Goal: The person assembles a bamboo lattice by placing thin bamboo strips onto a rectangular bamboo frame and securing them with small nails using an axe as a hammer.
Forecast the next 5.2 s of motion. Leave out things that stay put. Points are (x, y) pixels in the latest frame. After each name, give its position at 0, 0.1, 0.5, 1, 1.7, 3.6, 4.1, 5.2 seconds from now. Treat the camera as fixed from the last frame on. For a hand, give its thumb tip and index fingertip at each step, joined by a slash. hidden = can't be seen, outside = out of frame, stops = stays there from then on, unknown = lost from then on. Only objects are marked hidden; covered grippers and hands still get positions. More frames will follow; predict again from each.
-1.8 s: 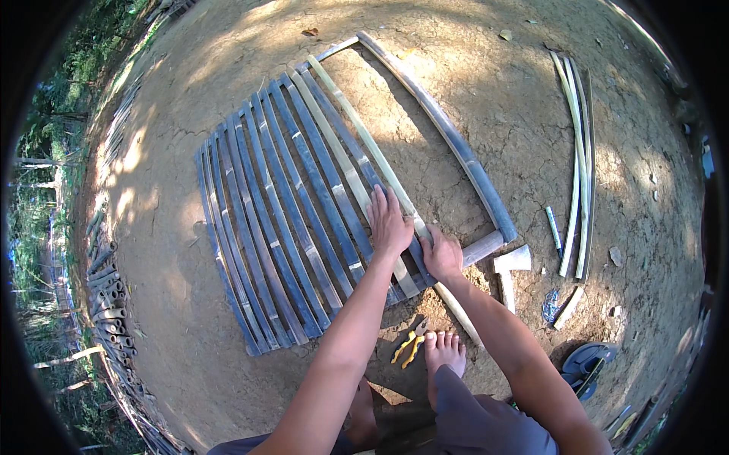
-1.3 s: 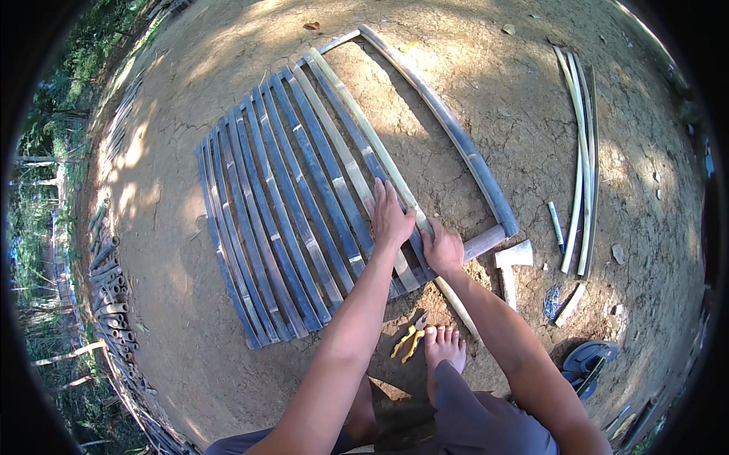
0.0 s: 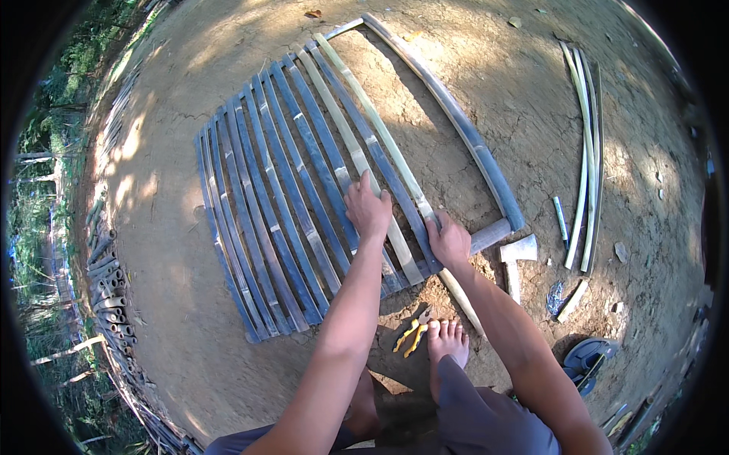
pale bamboo strip: (379, 125) (378, 124) (376, 124) (388, 138) stops
dark blue-grey bamboo strip: (590, 150) (590, 150) (590, 150) (590, 150) (599, 152) (407, 132) (397, 117) (397, 117)
left hand: (383, 192)/(364, 173) (384, 193)/(367, 172) (391, 190)/(373, 170) (344, 234)/(330, 217) (372, 258)/(362, 244) (439, 263)/(436, 243) (441, 266)/(438, 247) (443, 268)/(438, 249)
right hand: (429, 219)/(435, 214) (431, 218)/(435, 208) (420, 225)/(419, 212) (520, 228)/(525, 216) (589, 243)/(578, 257) (457, 222)/(458, 221) stops

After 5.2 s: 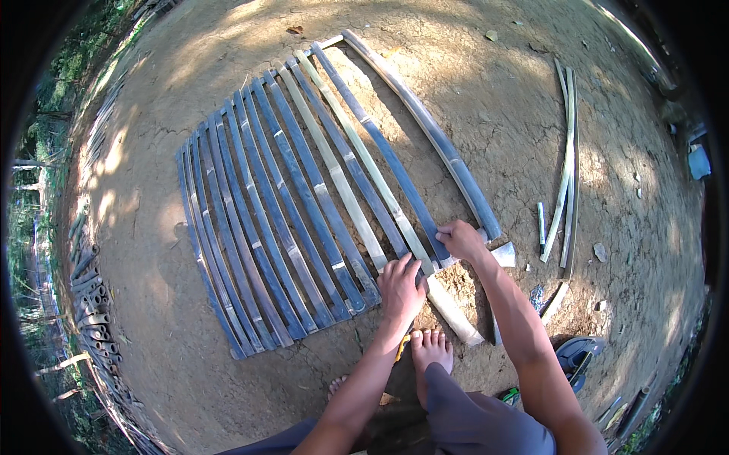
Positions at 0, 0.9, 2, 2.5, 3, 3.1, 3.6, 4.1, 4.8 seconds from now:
dark blue-grey bamboo strip: (375, 134) (382, 149) (372, 134) (392, 152) (389, 157) stops
short thick bamboo piece: (448, 307) (448, 307) (448, 307) (448, 307) (448, 307) (448, 307) (439, 297) (458, 282) (459, 280)
left hand: (423, 280)/(417, 262) (420, 285)/(415, 265) (412, 298)/(407, 280) (406, 298)/(403, 279) (399, 292)/(394, 286) (385, 302)/(386, 302) (358, 299)/(372, 297) stops
right hand: (437, 236)/(436, 235) (435, 236)/(433, 230) (435, 236)/(434, 234) (444, 234)/(445, 226) (502, 297)/(507, 288) (468, 311)/(476, 295) (445, 323)/(457, 302) (457, 316)/(473, 298) (453, 313)/(469, 290)

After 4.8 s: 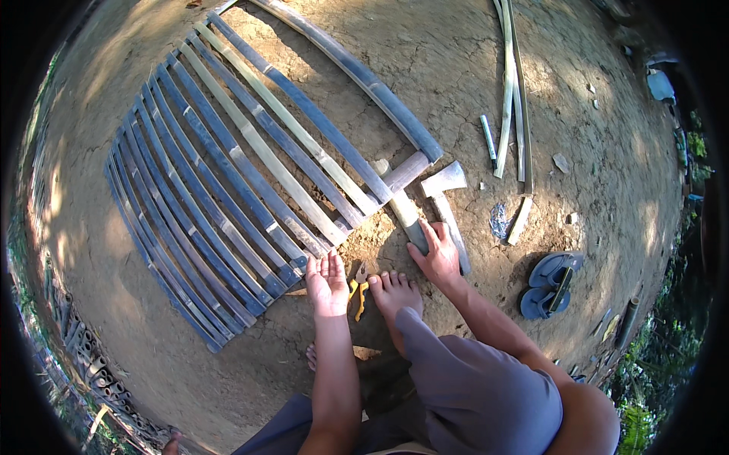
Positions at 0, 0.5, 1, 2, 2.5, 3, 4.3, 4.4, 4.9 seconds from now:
axe: (443, 206) (443, 206) (443, 206) (443, 206) (443, 206) (443, 200) (421, 205) (415, 198) (431, 203)
small nail: hidden (506, 215) (508, 208) (384, 189) (378, 190) stops
left hand: (307, 256)/(321, 251) (304, 267)/(313, 264) (325, 228)/(324, 224) (382, 196)/(381, 181) (378, 195)/(378, 185) (382, 193)/(379, 189) (383, 193)/(381, 190) (383, 194)/(382, 190) (367, 147)/(369, 144)
right hand: (410, 249)/(422, 221) (499, 214)/(502, 211) (509, 213)/(511, 204) (392, 190)/(389, 185) (390, 197)/(384, 190) (431, 204)/(439, 186) (422, 231)/(429, 201) (425, 230)/(432, 201) (430, 236)/(440, 205)

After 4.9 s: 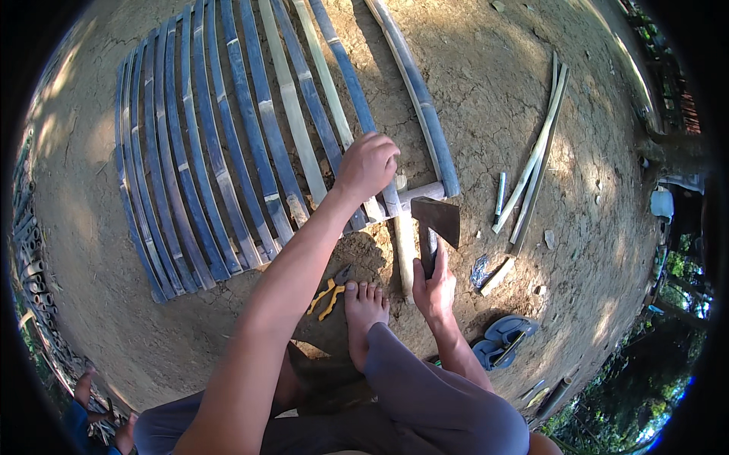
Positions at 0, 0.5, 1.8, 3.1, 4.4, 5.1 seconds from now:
axe: (434, 233) (424, 232) (427, 227) (421, 242) (435, 220) (422, 226)
left hand: (394, 158)/(396, 156) (415, 144)/(394, 150) stops
right hand: (419, 263)/(438, 238) (418, 264)/(435, 240) (421, 258)/(436, 232) (414, 268)/(428, 251) (423, 252)/(441, 223) (420, 255)/(429, 234)

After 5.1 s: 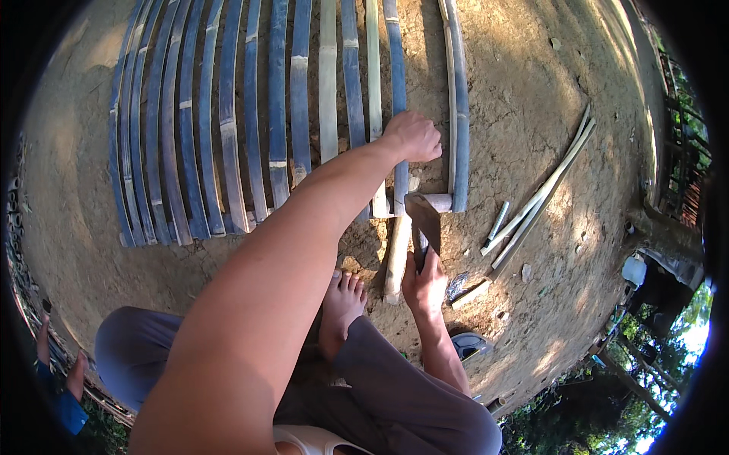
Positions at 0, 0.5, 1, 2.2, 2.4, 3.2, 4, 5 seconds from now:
pale bamboo strip: (551, 182) (551, 182) (551, 182) (554, 199) (562, 181) outside hidden (50, 203)
axe: (421, 232) (465, 259) (419, 237) (434, 274) stops
left hand: (439, 146)/(419, 148) (439, 145)/(418, 147) (441, 147)/(420, 148) (398, 196)/(394, 192) (382, 217)/(378, 212) (397, 238)/(392, 198) unknown
right hand: (412, 260)/(427, 242) (420, 263)/(448, 245) (416, 257)/(427, 250) (501, 230)/(501, 233) (510, 233)/(500, 234) (442, 334)/(426, 316) (482, 288)/(483, 277) (543, 279)/(546, 277)

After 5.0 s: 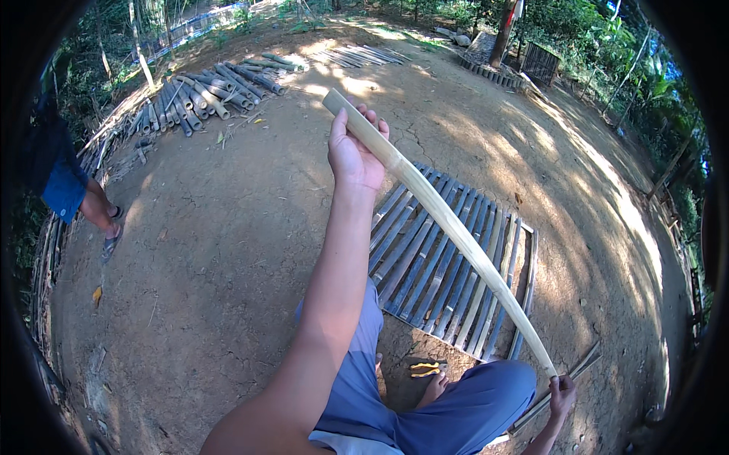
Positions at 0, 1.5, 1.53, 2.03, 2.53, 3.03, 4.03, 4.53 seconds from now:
pale bamboo strip: (456, 231) (525, 304) (526, 305) (519, 303) (496, 253) (543, 267) (527, 292) (520, 309)
left hand: (338, 111)/(352, 102) (269, 123)/(287, 131) (271, 122)/(288, 131) (275, 123)/(287, 127) (285, 72)/(301, 89) (527, 401)/(546, 364) (469, 359)/(477, 342) (469, 362)/(481, 343)
right hand: (553, 376)/(555, 384) (609, 372)/(639, 375) (610, 372)/(640, 376) (613, 379)/(627, 383) (577, 367)/(593, 366) (565, 375)/(564, 362) (493, 357)/(493, 353) (489, 361)/(493, 354)

